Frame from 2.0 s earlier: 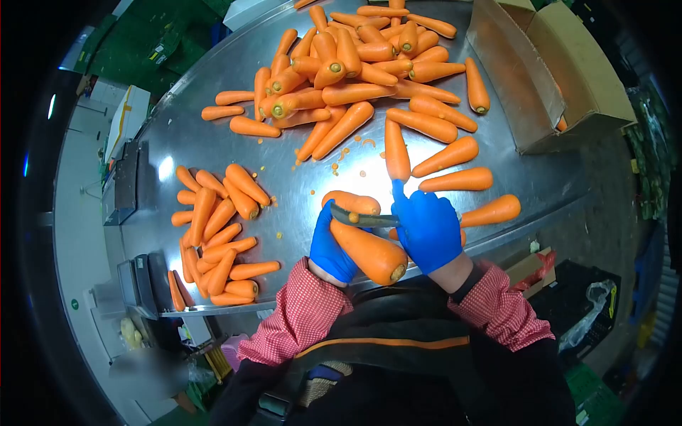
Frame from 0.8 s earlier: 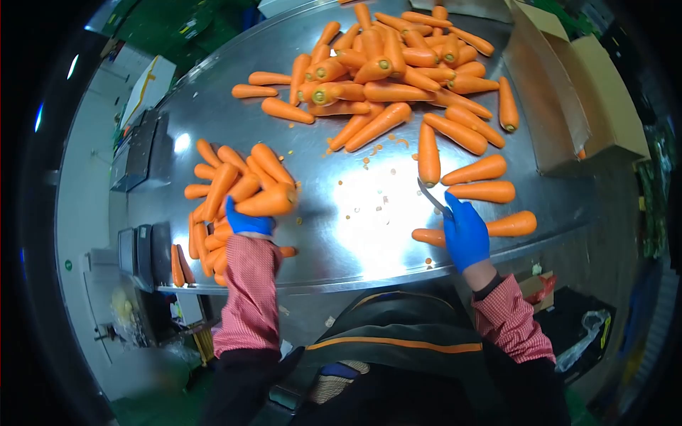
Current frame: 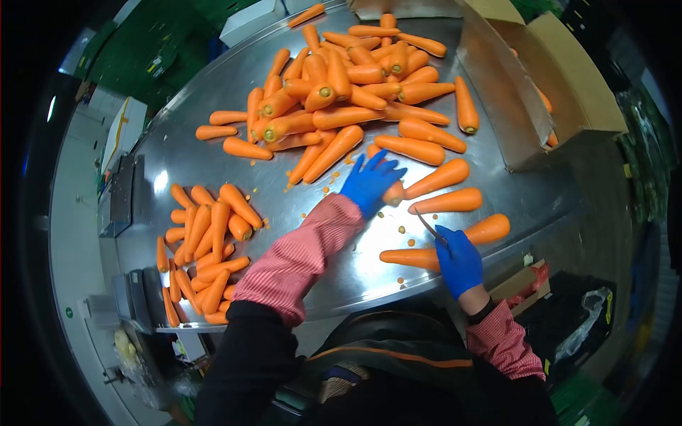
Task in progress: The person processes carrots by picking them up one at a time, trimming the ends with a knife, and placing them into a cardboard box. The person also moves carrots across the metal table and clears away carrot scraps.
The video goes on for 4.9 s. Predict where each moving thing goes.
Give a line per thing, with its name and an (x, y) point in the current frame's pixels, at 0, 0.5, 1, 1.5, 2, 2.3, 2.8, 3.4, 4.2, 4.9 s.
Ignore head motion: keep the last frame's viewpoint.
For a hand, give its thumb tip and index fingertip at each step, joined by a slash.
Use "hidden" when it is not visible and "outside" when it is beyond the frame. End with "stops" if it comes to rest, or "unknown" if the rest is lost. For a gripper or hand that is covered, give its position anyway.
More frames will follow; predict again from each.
curved knife: (429, 227) (372, 250) (396, 217) (341, 264) (367, 244) (380, 246) (396, 225) (384, 210) (421, 203) (374, 219)
carrot: (387, 181) (333, 231) (332, 250) (337, 255) (203, 224) (197, 251) stops
carrot: (334, 153) (334, 153) (334, 153) (334, 153) (334, 153) (336, 150) (324, 178) (331, 251) (327, 268) (322, 234)
left hand: (389, 193)/(403, 170) (291, 226)/(331, 218) (296, 245)/(330, 235) (353, 280)/(335, 244) (216, 229)/(188, 217) (329, 179)/(313, 160) (322, 183)/(308, 169) (332, 259)/(322, 225) (281, 240)/(310, 228) (304, 244)/(302, 220)
right hand: (440, 246)/(440, 230) (398, 254)/(399, 231) (410, 236)/(412, 214) (376, 260)/(366, 239) (391, 254)/(389, 243) (403, 254)/(401, 240) (416, 239)/(413, 227) (403, 229)/(403, 211) (418, 220)/(419, 207) (358, 258)/(356, 234)

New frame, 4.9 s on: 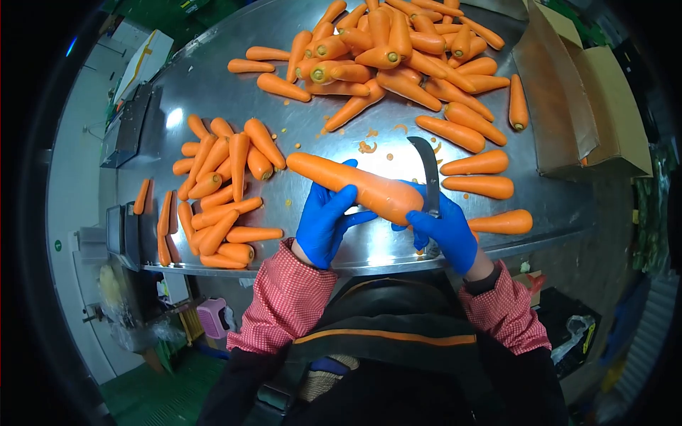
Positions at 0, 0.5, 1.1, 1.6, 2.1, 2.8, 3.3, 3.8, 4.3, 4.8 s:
curved knife: (429, 179) (443, 183) (608, 182) (510, 193) (514, 182) (543, 217) (480, 202) (503, 190) (506, 171) (418, 208)
carrot: (357, 186) (369, 185) (617, 124) (595, 141) stops
carrot: (475, 164) (475, 164) (483, 164) (465, 170) (480, 204) (473, 196) (458, 223) (443, 207) (413, 214) (390, 186)
carrot: (478, 186) (478, 186) (478, 186) (478, 186) (478, 186) (483, 174) (455, 177) (452, 172) (416, 176) (377, 159)
left hand: (352, 188)/(348, 164) (367, 181)/(365, 167) (461, 181)/(452, 157) (472, 170)/(465, 146) (489, 201)/(490, 180) (504, 166)/(491, 163) (443, 162)/(466, 173) (463, 176)/(454, 163) (417, 170)/(414, 160) (355, 162)/(383, 149)
right hand: (408, 216)/(403, 192) (425, 198)/(410, 183) (605, 171)/(584, 157) (515, 212)/(515, 197) (523, 199)/(523, 181) (541, 232)/(542, 220) (504, 213)/(514, 182) (511, 214)/(518, 191) (511, 194)/(509, 174) (452, 211)/(456, 176)

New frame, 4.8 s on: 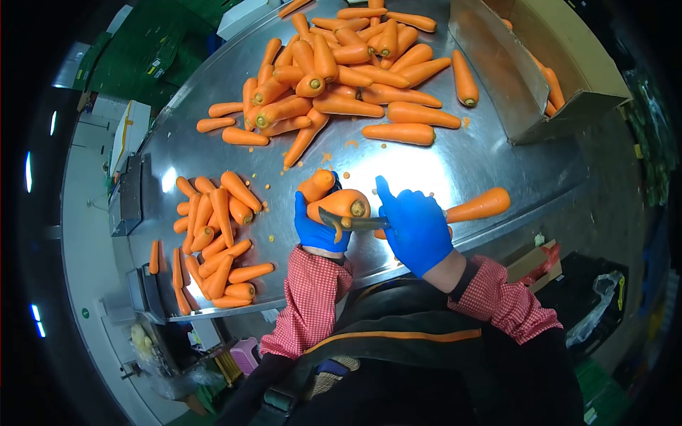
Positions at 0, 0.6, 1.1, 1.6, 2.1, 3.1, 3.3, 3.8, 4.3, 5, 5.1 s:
curved knife: (355, 222) (441, 186) (440, 199) (428, 191) (444, 195) (477, 203) (428, 213) (428, 174) (357, 209) (373, 179) (404, 152)
carrot: (339, 206) (282, 267) stops
carrot: (317, 185) (275, 178) (249, 174) stops
carrot: (480, 206) (480, 206) (480, 206) (480, 206) (462, 195) (422, 172) (394, 191) (361, 200) (350, 217) (351, 201) (329, 193)
carrot: (384, 233) (384, 233) (400, 221) (392, 234) (463, 209) hidden hidden hidden hidden hidden hidden
left hand: (298, 193)/(319, 174) (303, 200)/(304, 192) (396, 223)/(392, 202) (407, 237)/(400, 208) (450, 217)/(425, 151) (401, 160)/(423, 161) (366, 178)/(403, 176) (345, 191)/(373, 184) (366, 238)/(348, 202) (367, 222)/(352, 191) (351, 217)/(331, 192)
right hand: (393, 215)/(383, 180) (453, 205)/(447, 180) (454, 218)/(452, 198) (449, 204)/(448, 190) (465, 182)/(466, 173) (486, 224)/(488, 198) (458, 213)/(455, 181) (444, 200)/(442, 176) (396, 208)/(385, 185) (378, 203)/(380, 175) (393, 176)/(398, 160)

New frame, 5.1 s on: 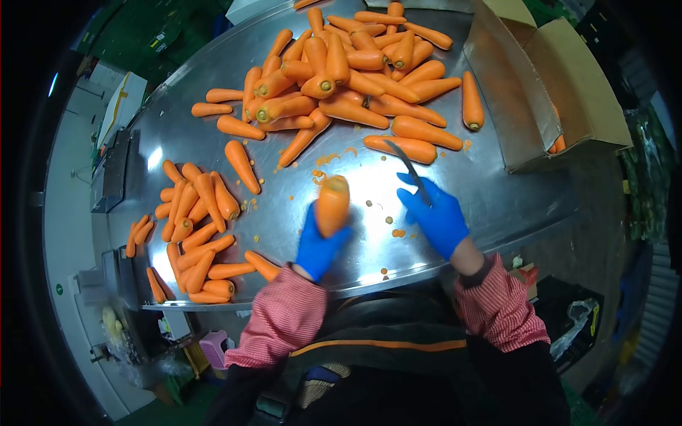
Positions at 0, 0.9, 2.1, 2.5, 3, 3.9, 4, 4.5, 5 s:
curved knife: (411, 173) (404, 194) hidden hidden (424, 179) (400, 203) (407, 197) (372, 230) (368, 219)
carrot: (332, 206) (189, 246) (189, 246) hidden hidden hidden hidden hidden hidden
carrot: (402, 148) (368, 211) (334, 226) hidden hidden hidden hidden hidden hidden
carrot: (426, 132) (426, 132) (426, 132) (424, 132) (383, 215) (364, 228) (365, 239) (341, 216) (232, 207)
left hand: (347, 229)/(328, 200) (362, 202)/(362, 182) (303, 217)/(331, 208) (186, 229)/(203, 217) (393, 227)/(402, 185) (379, 241)/(377, 195) (369, 250)/(387, 203) (308, 210)/(338, 201) (210, 209)/(227, 192)
right hand: (399, 196)/(403, 179) (405, 213)/(405, 218) (401, 201)/(397, 181) (449, 145)/(458, 129) (414, 207)/(416, 215) (427, 207)/(424, 189) (429, 210)/(426, 193) (401, 230)/(394, 208) (430, 154)/(445, 136)

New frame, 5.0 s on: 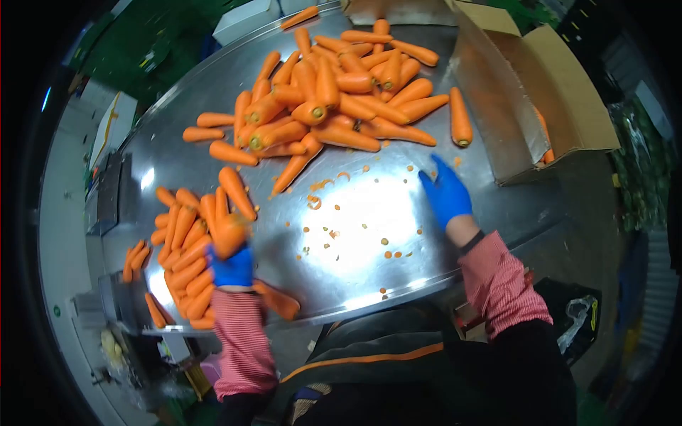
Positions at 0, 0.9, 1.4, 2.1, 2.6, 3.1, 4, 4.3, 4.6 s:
curved knife: (366, 245) (359, 228) (293, 233) (291, 245) (307, 197) (346, 195) (402, 168) (419, 161) (410, 166)
carrot: (460, 117) (334, 231) (308, 247) (289, 242) (279, 230) (308, 218) hidden hidden hidden
carrot: (401, 132) (401, 132) (401, 132) (401, 132) (401, 132) (401, 132) (391, 134) (393, 171) (374, 199)
left hand: (209, 238)/(224, 221) (324, 218)/(330, 201) (296, 266)/(283, 230) (243, 240)/(267, 232) (228, 222)/(236, 213) (279, 205)/(276, 192) (346, 204)/(354, 199) (393, 203)/(399, 169) (390, 212)/(382, 176)
right hand: (422, 176)/(436, 156) (354, 241)/(357, 234) (321, 229)/(311, 210) (311, 241)/(302, 220) (301, 213)/(297, 222) (333, 219)/(338, 218) (413, 147)/(423, 142) (410, 183)/(413, 198) (419, 185)/(421, 178)

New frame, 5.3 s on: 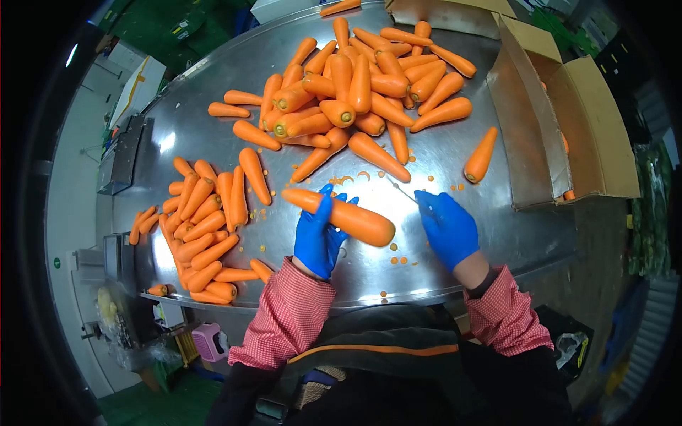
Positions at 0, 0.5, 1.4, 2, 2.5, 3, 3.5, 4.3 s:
curved knife: (405, 193) (378, 222) (403, 180) (373, 226) (363, 231) (442, 177) (459, 189) (380, 209)
carrot: (378, 155) (378, 155) (366, 192) (364, 230) (332, 217) (249, 209) hidden hidden
carrot: (481, 155) (481, 155) (481, 155) (481, 155) (481, 155) (481, 155) (456, 165) (326, 226)
left hand: (328, 199)/(332, 190) (314, 219)/(342, 210) (335, 219)/(322, 185) (376, 248)/(370, 214) (298, 212)/(326, 203) (225, 217)/(240, 201) (325, 191)/(349, 190) (360, 244)/(347, 215)
right hand: (424, 215)/(421, 198) (397, 216)/(393, 194) (390, 203)/(393, 218) (404, 219)/(399, 205) (390, 230)/(381, 203) (450, 188)/(464, 170) (441, 198)/(443, 197) (402, 207)/(396, 194)

